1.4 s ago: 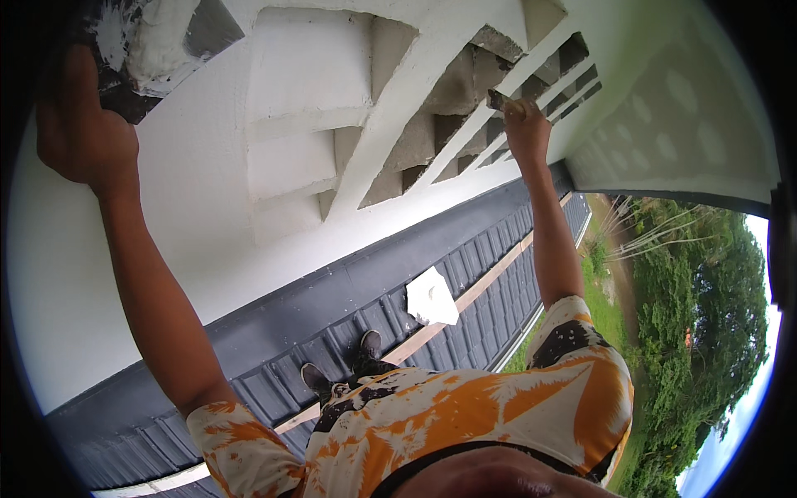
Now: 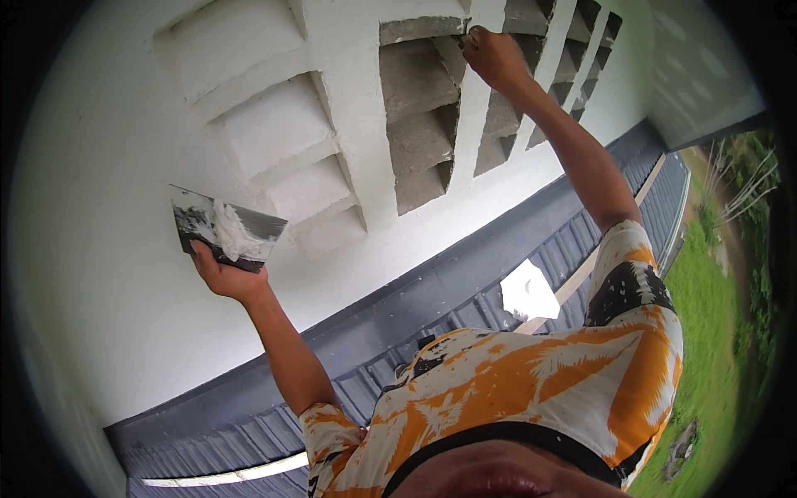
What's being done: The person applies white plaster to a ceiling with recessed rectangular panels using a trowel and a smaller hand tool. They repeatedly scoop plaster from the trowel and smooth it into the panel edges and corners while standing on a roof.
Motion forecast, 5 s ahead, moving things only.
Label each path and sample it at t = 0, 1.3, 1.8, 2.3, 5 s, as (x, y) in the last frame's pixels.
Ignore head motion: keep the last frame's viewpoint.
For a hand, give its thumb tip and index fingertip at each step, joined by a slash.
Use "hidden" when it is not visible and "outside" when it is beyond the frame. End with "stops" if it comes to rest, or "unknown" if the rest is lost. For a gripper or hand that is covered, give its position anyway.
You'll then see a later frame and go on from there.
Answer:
wide metal trowel loaded with white plaster: (227, 230) (405, 254) (428, 237) (433, 242) hidden
small putty knife with wooden handle: (468, 39) (484, 14) (485, 19) (489, 48) (472, 56)
left hand: (194, 242)/(195, 217) (375, 246)/(387, 229) (399, 230)/(408, 215) (407, 238)/(415, 221) unknown
right hand: (471, 46)/(478, 47) (498, 17)/(494, 11) (494, 25)/(490, 20) (498, 52)/(496, 49) (473, 59)/(484, 67)

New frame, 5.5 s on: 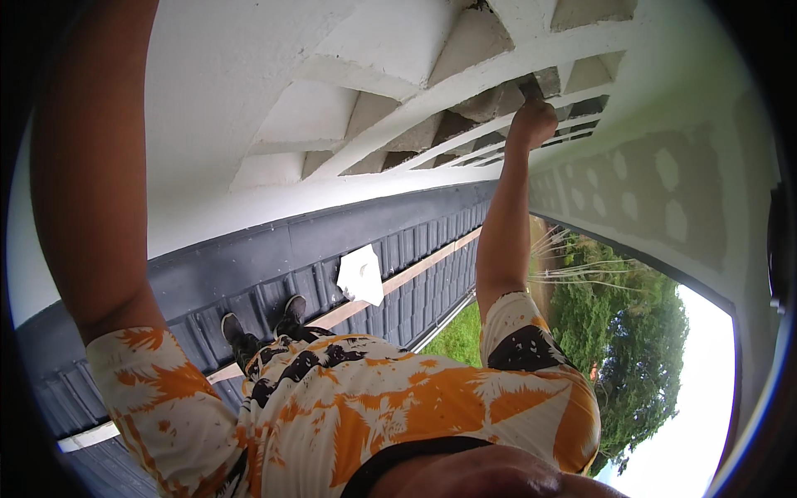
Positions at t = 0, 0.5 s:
small putty knife with wooden handle: (532, 91) (555, 150)
right hand: (534, 98)/(530, 106) (557, 167)/(553, 161)

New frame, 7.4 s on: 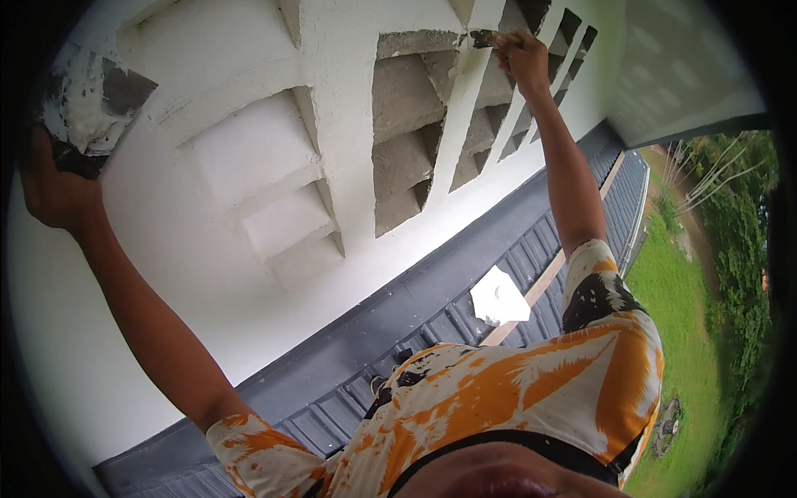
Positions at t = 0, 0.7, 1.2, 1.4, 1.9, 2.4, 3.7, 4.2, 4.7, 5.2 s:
wide metal trowel loaded with white plaster: (95, 107) hidden hidden hidden hidden (175, 276) (305, 361) (299, 375) (308, 376) (312, 380)
small putty knife with wooden handle: (492, 40) (472, 18) (458, 40) (485, 18) (453, 29) (439, 18) (455, 5) (494, 5) (479, 34) (465, 102)
right hand: (499, 40)/(498, 43) (482, 18)/(481, 21) (471, 32)/(471, 37) (489, 19)/(487, 20) (475, 22)/(473, 31) (446, 12)/(435, 3) outside (508, 6)/(502, 1) (492, 39)/(488, 33) (475, 100)/(470, 92)

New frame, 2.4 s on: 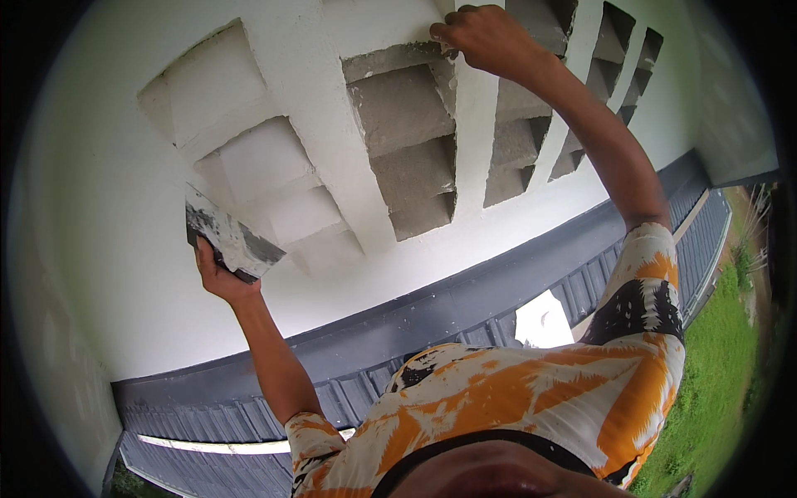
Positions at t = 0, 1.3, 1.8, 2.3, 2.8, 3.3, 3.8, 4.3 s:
wide metal trowel loaded with white plaster: (229, 238) (325, 332) (316, 342) (321, 343) (326, 350) stops
small putty knife with wooden handle: (447, 44) (461, 30) (486, 28) (494, 54) (483, 119) (464, 176) (439, 131) (451, 82)
left hand: (196, 242)/(199, 219) (302, 331)/(308, 315) (298, 339)/(304, 324) (301, 340)/(309, 325) (308, 353)/(314, 338) (311, 356)/(317, 343) (303, 350)/(309, 338) (308, 354)/(315, 341)
right hand: (452, 38)/(442, 30) (473, 17)/(468, 12) (498, 27)/(495, 22) (506, 58)/(504, 52) (490, 117)/(489, 110) (462, 179)/(462, 173) (444, 155)/(435, 136) (454, 111)/(454, 112)

